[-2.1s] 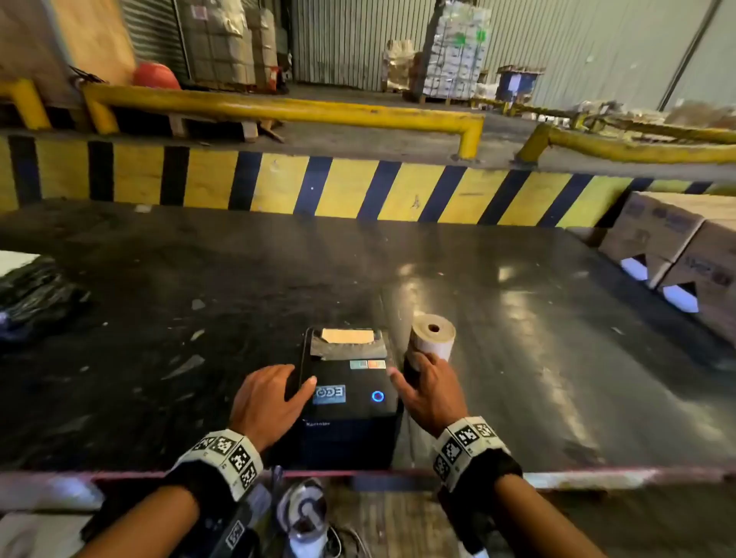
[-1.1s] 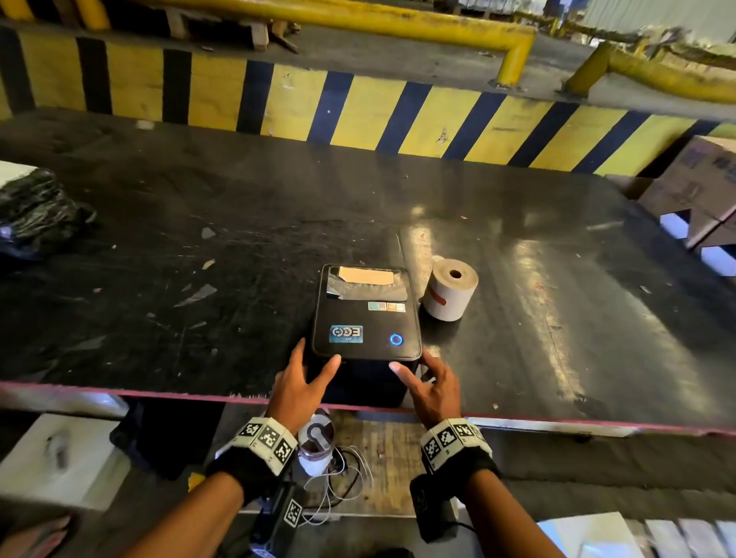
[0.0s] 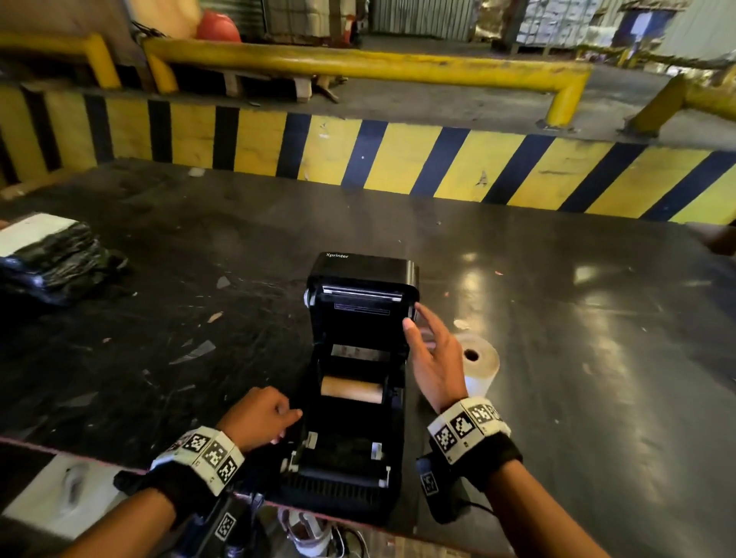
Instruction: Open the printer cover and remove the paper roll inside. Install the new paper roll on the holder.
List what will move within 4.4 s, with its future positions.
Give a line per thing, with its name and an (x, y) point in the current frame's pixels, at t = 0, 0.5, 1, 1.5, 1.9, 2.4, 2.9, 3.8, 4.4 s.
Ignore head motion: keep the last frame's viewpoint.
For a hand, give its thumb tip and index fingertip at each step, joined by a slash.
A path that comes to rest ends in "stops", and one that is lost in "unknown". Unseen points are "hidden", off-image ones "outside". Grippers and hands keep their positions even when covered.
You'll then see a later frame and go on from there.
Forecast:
brown cardboard core: (351, 390) (352, 388) (420, 381) (553, 442) (538, 455) (496, 440) (484, 444) stops
white paper roll: (476, 364) (476, 364) (476, 364) (476, 364) (476, 364) (476, 364) (476, 364) (489, 364) (538, 375)
black roll holder spindle: (385, 395) (385, 392) (452, 392) (589, 452) (575, 458) (552, 439) (505, 471) (520, 470) (520, 470)
black holder end guide: (319, 385) (321, 380) (409, 398) (499, 416) (505, 421) (505, 421) (505, 421) hidden hidden
red tape strip: (449, 382) (449, 382) (449, 382) (449, 382) (449, 382) (449, 382) (449, 382) (492, 353) (569, 391)
left hand: (301, 412)/(283, 430) (323, 392)/(330, 370) (402, 362)/(405, 356) (489, 424)/(479, 407) (488, 431)/(481, 413) (480, 451)/(474, 437) (475, 457)/(462, 440) (470, 345)/(469, 360) (548, 366)/(506, 348)
right hand: (407, 320)/(415, 303) (385, 403)/(380, 387) (452, 395)/(452, 388) (592, 447)/(591, 443) (571, 449)/(570, 446) (566, 432)/(565, 439) (520, 463)/(528, 473) (513, 364)/(506, 364) (578, 388)/(569, 366)

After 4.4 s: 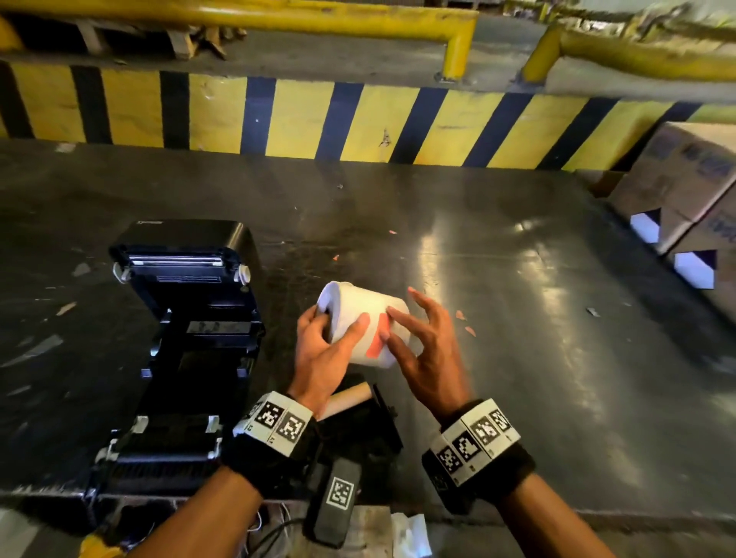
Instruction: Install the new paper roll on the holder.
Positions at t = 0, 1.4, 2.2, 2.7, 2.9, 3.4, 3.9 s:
white paper roll: (363, 324) (336, 375) (298, 378) (307, 364) (319, 362) (335, 359) (385, 344)
black roll holder spindle: (368, 423) (368, 423) (355, 416) (391, 350) (387, 350) (383, 358) (429, 317)
red tape strip: (378, 336) (439, 413) (440, 418) stops
left hand: (362, 314)/(336, 302) (322, 354)/(324, 364) (275, 361)/(271, 361) (284, 349)/(281, 346) (301, 347)/(297, 342) (320, 343)/(315, 337) (376, 328)/(352, 320)
right hand: (385, 332)/(389, 311) (432, 428)/(439, 395) (379, 397)/(390, 404) (424, 346)/(419, 352) (405, 349)/(412, 344) (383, 347)/(385, 312) (408, 327)/(409, 304)

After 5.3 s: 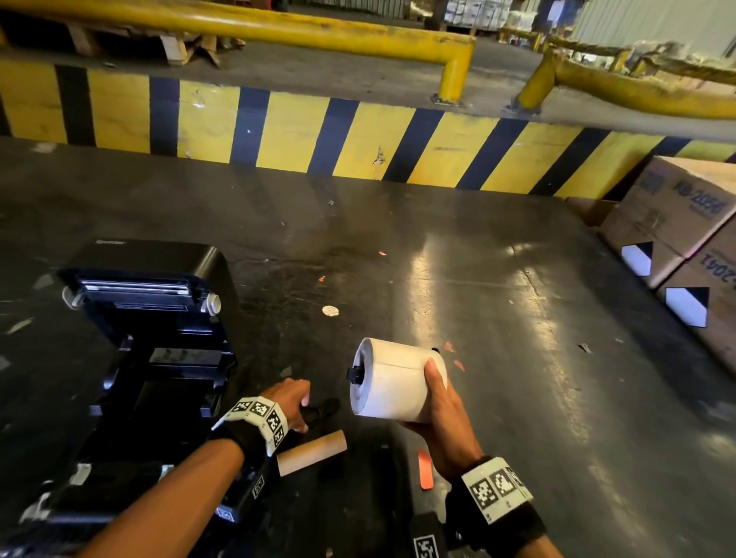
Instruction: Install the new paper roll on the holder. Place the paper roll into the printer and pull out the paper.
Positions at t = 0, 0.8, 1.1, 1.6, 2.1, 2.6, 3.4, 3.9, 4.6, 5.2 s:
white paper roll: (398, 381) (350, 400) (340, 402) (254, 382) (114, 375) (120, 394) (138, 401) (145, 403) (135, 403) (146, 405)
black holder end guide: (321, 411) (306, 393) (297, 400) hidden hidden hidden hidden hidden hidden hidden
left hand: (303, 430)/(305, 405) (303, 420)/(312, 373) (289, 415)/(302, 374) (199, 374)/(219, 376) (69, 361)/(90, 379) (83, 385)/(106, 376) (103, 403)/(115, 383) (109, 410)/(114, 391) (100, 429)/(86, 446) (98, 447)/(86, 456)
right hand: (430, 363)/(413, 356) (373, 376)/(359, 375) (360, 380)/(354, 371) (275, 364)/(291, 335) (130, 363)/(174, 328) (125, 397)/(185, 355) (139, 411)/(194, 366) (156, 408)/(186, 404) (149, 422)/(165, 448) (174, 445)/(173, 454)

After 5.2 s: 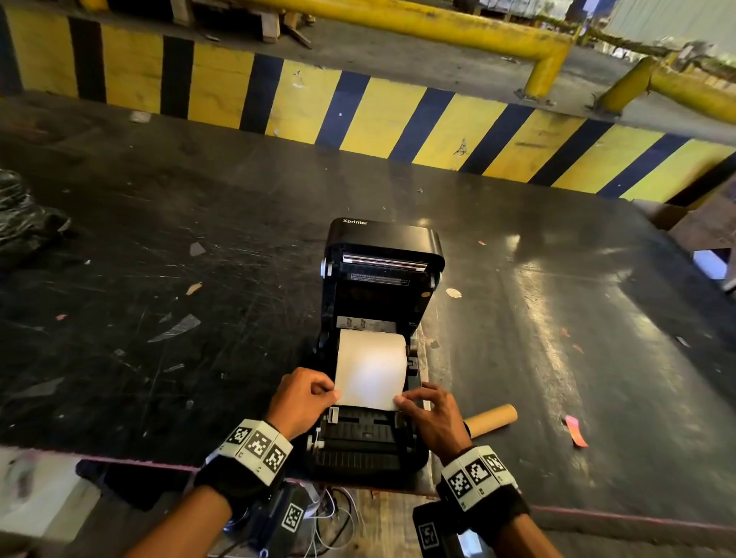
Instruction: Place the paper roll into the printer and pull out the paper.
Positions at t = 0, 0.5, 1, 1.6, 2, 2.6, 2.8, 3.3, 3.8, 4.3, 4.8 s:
white paper roll: (371, 364) (372, 363) (371, 362) (370, 360) (368, 361) (372, 359) (371, 358) (371, 357) (377, 361) (379, 374) (405, 422)
left hand: (342, 394)/(342, 401) (338, 397)/(333, 413) (340, 395)/(335, 404) (344, 397)/(330, 411) (339, 399)/(326, 413) (339, 395)/(335, 402) (337, 398)/(326, 411) (340, 398)/(335, 404) (340, 394)/(330, 398) (356, 453)/(357, 451) (339, 483)/(359, 487)
right hand: (395, 398)/(396, 405) (392, 403)/(393, 412) (393, 404)/(398, 414) (384, 405)/(397, 419) (391, 400)/(394, 411) (391, 403)/(395, 411) (388, 402)/(392, 409) (391, 403)/(394, 410) (397, 407)/(399, 403) (382, 463)/(375, 455) (390, 488)/(382, 495)

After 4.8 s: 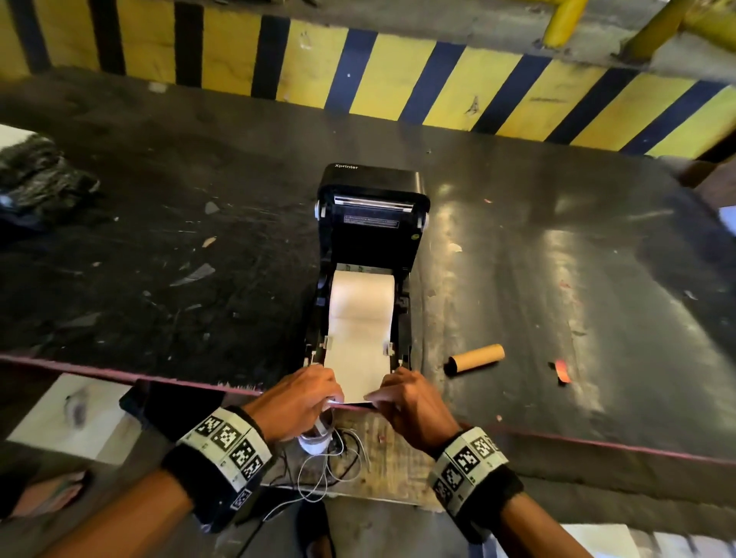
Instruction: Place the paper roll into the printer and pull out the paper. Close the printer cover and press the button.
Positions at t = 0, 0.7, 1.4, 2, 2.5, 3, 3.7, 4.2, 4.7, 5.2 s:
black printer cover: (373, 211) (373, 211) (366, 210) (366, 281) (363, 307) stops
white paper roll: (361, 305) (364, 326) (315, 299) (315, 299) hidden hidden hidden hidden hidden hidden
left hand: (329, 392)/(347, 398) (313, 385)/(314, 373) (305, 329)/(307, 364) (278, 310)/(298, 356) (313, 331)/(305, 337) (314, 341)/(314, 357) (312, 341)/(317, 359) stops
right hand: (374, 399)/(367, 405) (364, 428)/(361, 426) (382, 192)/(395, 175) (389, 298)/(414, 262) (399, 349)/(430, 312) (404, 354)/(398, 362) stops

